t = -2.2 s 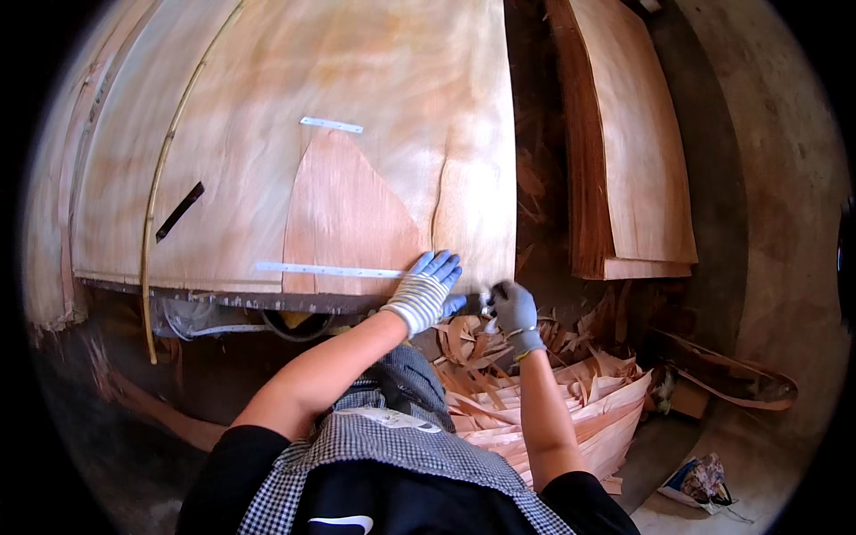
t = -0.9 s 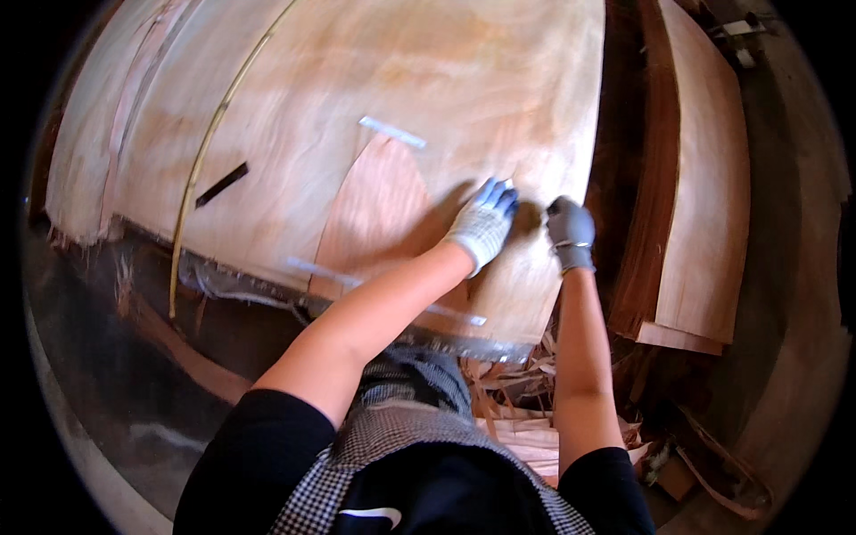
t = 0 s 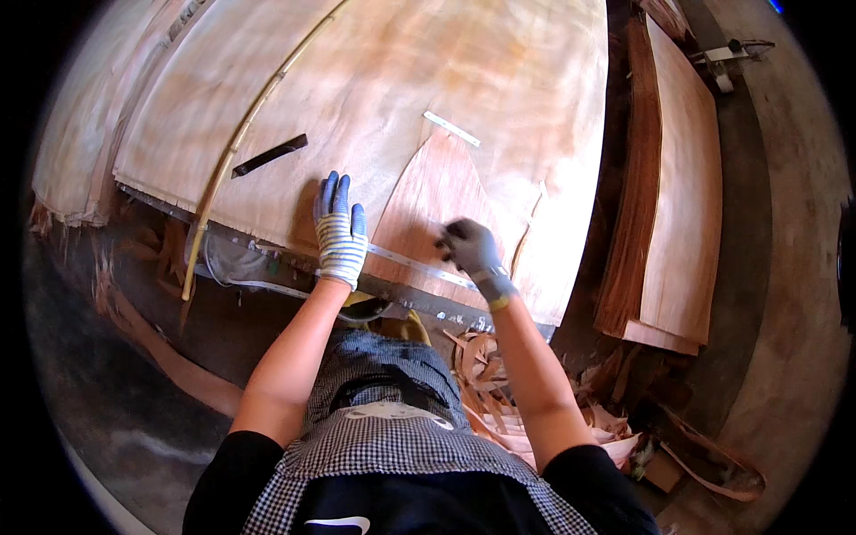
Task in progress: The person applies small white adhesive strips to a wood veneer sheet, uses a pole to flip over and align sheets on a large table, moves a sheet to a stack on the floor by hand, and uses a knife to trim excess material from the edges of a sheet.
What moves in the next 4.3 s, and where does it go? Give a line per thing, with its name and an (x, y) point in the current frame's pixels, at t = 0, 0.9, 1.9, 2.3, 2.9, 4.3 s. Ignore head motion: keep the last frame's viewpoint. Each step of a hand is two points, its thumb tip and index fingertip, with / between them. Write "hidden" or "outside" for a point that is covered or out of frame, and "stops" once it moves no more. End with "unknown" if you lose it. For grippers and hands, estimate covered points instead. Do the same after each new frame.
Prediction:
long bamboo pole: (246, 123) (246, 123) (306, 82) (307, 98) (111, 245) (470, 358)
black flat knife: (269, 155) (274, 154) (431, 328) (337, 361) (284, 380) (438, 420)
large veneer sheet with taped patch: (395, 107) (395, 107) (395, 107) (395, 107) (380, 35) (495, 56)
left hand: (363, 208)/(349, 177) (355, 149)/(359, 128) (266, 270)/(267, 279) (260, 250)/(269, 242) (133, 157)/(125, 145) (236, 171)/(243, 168)
right hand: (442, 233)/(443, 236) (538, 266)/(548, 265) (428, 301)/(420, 293) (336, 348)/(348, 319) (274, 386)/(287, 371) (451, 382)/(436, 383)

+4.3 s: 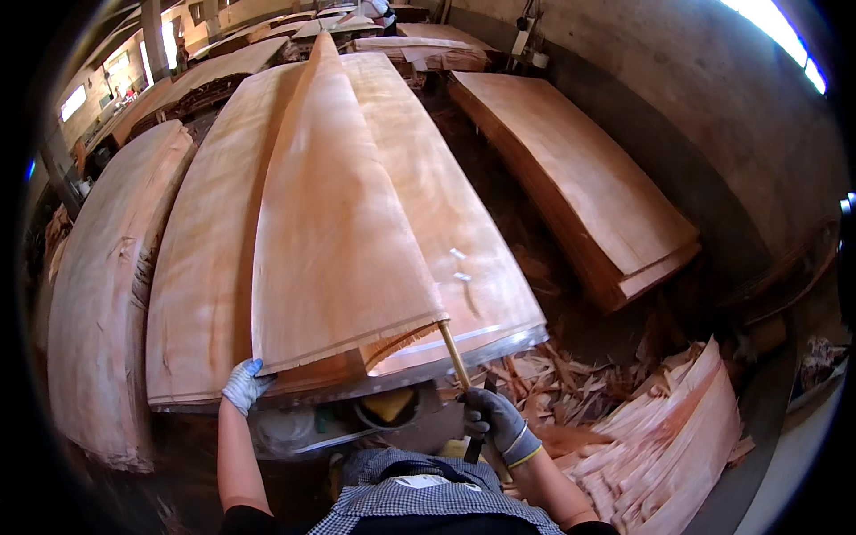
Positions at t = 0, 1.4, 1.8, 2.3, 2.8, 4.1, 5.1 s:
long bamboo pole: (453, 352) (720, 258) (733, 238) hidden hidden hidden hidden
black flat knife: (481, 419) (712, 245) (725, 221) (710, 229) (694, 259) (689, 247) (678, 262)
large veneer sheet with taped patch: (374, 201) (582, 185) (602, 188) (586, 194) (575, 203) (580, 224) (575, 255)
left hand: (258, 360)/(262, 359) (625, 261)/(623, 268) (609, 292)/(626, 300) (613, 297)/(607, 305) (611, 303)/(605, 305) (606, 274)/(596, 292) (598, 300)/(594, 307)
right hand: (474, 393)/(465, 401) (707, 242)/(707, 245) (720, 221)/(721, 223) (705, 231)/(707, 231) (689, 257)/(690, 257) (685, 245)/(684, 244) (676, 263)/(674, 262)

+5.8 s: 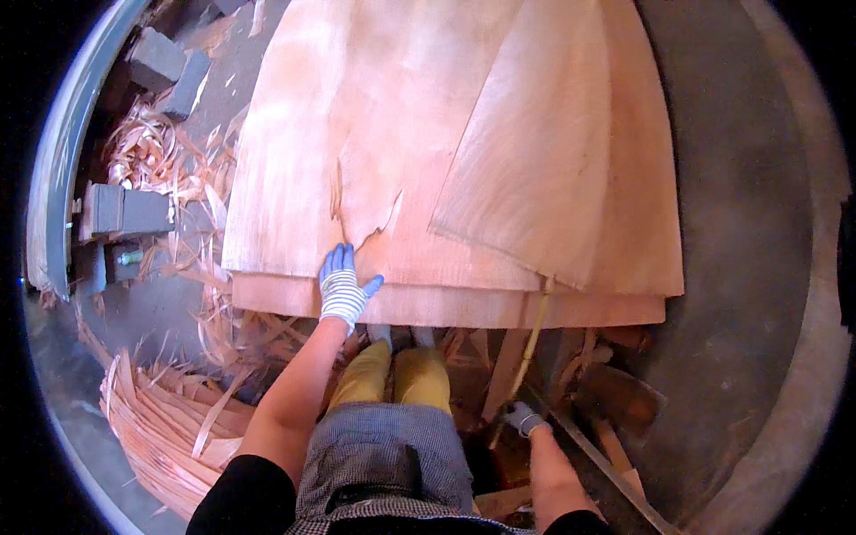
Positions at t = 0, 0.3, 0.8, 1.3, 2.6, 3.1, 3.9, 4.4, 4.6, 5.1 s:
long bamboo pole: (534, 337) (541, 284) (657, 186) (708, 160) (487, 142) (527, 137) (288, 13) (107, 63) hidden hidden
black flat knife: (551, 310) (530, 313) (618, 329) (690, 340) (508, 379) (541, 375) (377, 273) (135, 233) (79, 243) (70, 283)
large veneer sheet with taped patch: (428, 127) (462, 117) (478, 123) outside stops
small torn veneer scrap: (365, 207) (366, 214) (399, 358) (354, 391) (349, 325) (329, 356) (246, 370) hidden hidden hidden
left hand: (373, 279)/(347, 250) (373, 281)/(356, 246) (353, 367)/(354, 349) (351, 425)/(331, 407) (379, 255)/(367, 251) (310, 412)/(305, 401) (254, 401)/(258, 396) (142, 350)/(145, 339) (101, 307)/(102, 294) (69, 340)/(71, 335)
right hand: (501, 414)/(509, 410) (520, 309)/(518, 313) (623, 364)/(625, 367) (683, 337)/(687, 335) (499, 362)/(499, 367) (527, 361)/(528, 365) (349, 220)/(355, 236) (122, 201)/(128, 211) (74, 235)/(78, 240) (70, 290)/(74, 283)

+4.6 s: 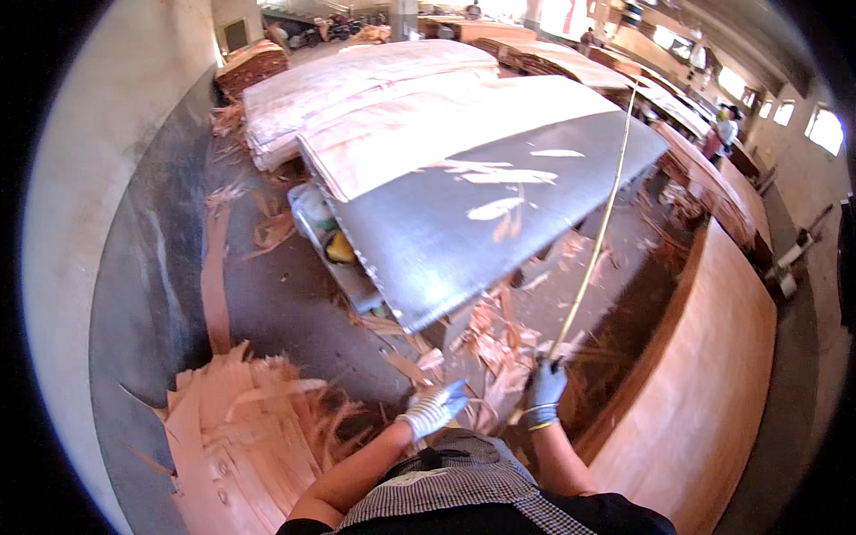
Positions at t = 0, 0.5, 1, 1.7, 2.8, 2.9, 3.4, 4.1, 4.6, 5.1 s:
long bamboo pole: (603, 227) (405, 175) (386, 141) (389, 122) (389, 122) (389, 122) (319, 162) (316, 150) hidden hidden
black flat knife: (546, 373) (384, 283) (372, 226) (353, 183) (352, 220) (326, 234) hidden hidden hidden hidden
large veneer sheet with cracked end: (441, 123) (441, 123) (441, 123) (420, 141) (420, 150) (419, 152) (407, 155) (392, 118) (393, 126) (416, 142)
left hand: (457, 402)/(459, 389) (297, 287)/(299, 283) (308, 195)/(311, 197) (354, 169)/(362, 174) (360, 171)/(365, 178) (355, 167)/(361, 173) (325, 147)/(330, 148) (313, 129)/(322, 133) (296, 180)/(304, 189) (309, 167)/(317, 174)
right hand: (545, 356)/(540, 364) (378, 289)/(386, 289) (368, 216)/(370, 219) (359, 173)/(359, 177) (359, 213)/(361, 215) (338, 223)/(340, 225) (317, 185)/(320, 183) (335, 133)/(333, 139) (392, 219)/(401, 221) (385, 301)/(399, 310)

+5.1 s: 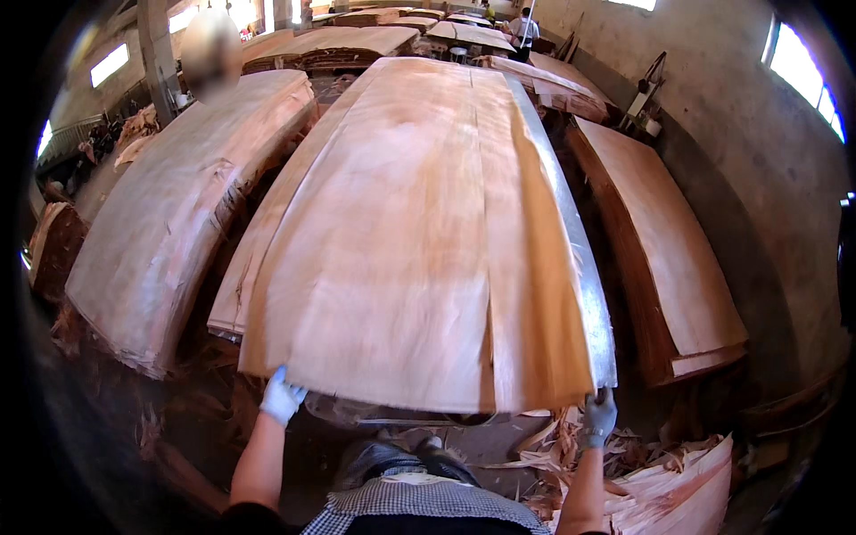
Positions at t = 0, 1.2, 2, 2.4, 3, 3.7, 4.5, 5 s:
long bamboo pole: hidden (609, 377) (507, 277) (447, 223) (456, 262) stops
large veneer sheet with cracked end: (421, 234) (446, 253) (442, 296) stops
pointed reddish veneer piece: hidden hidden hidden outside outside outside outside (616, 387)
left hand: (277, 368)/(289, 365) (469, 383)/(466, 347) (476, 374)/(472, 342) (409, 302)/(402, 293) (442, 356)/(453, 333) (505, 451)/(521, 443) outside/(641, 527) (599, 384)/(602, 381)
right hand: (588, 395)/(600, 387) (591, 411)/(594, 409) (548, 469)/(553, 459) (467, 440)/(477, 428) outside outside outside (652, 421)/(655, 404)

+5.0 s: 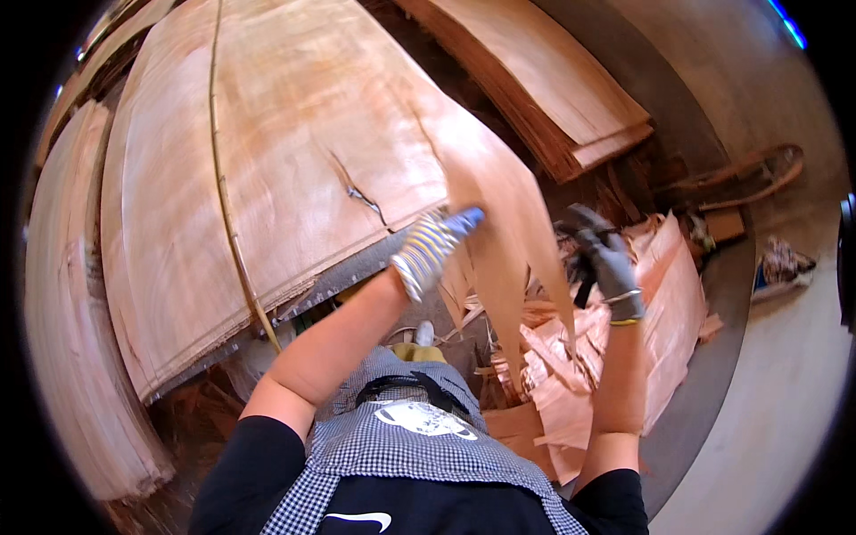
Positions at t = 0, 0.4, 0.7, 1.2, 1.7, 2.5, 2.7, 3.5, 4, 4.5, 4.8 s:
black flat knife: (584, 284) (467, 237) (449, 225) (474, 220) (392, 246) (422, 308) (455, 311) (346, 196) (427, 285) (377, 195) (460, 282)
pointed reddish veneer piece: (498, 221) (374, 185) (371, 190) (370, 188) (364, 181) (364, 180) (361, 175) (357, 176) (364, 185) (359, 182) (368, 187)
left hand: (480, 220)/(485, 213) (356, 189)/(355, 193) (332, 197)/(318, 189) (380, 219)/(377, 198) (386, 229)/(386, 199) (390, 231)/(395, 206) (375, 202)/(378, 187) (335, 167)/(336, 151) (347, 182)/(335, 150) stops
right hand: (578, 239)/(573, 217) (436, 223)/(440, 221) (436, 234)/(437, 233) (468, 227)/(469, 222) (408, 247)/(403, 239) (428, 315)/(427, 304) (462, 316)/(460, 309) (355, 204)/(361, 204) (425, 282)/(431, 272) (389, 208)/(394, 203) (458, 281)/(466, 270)

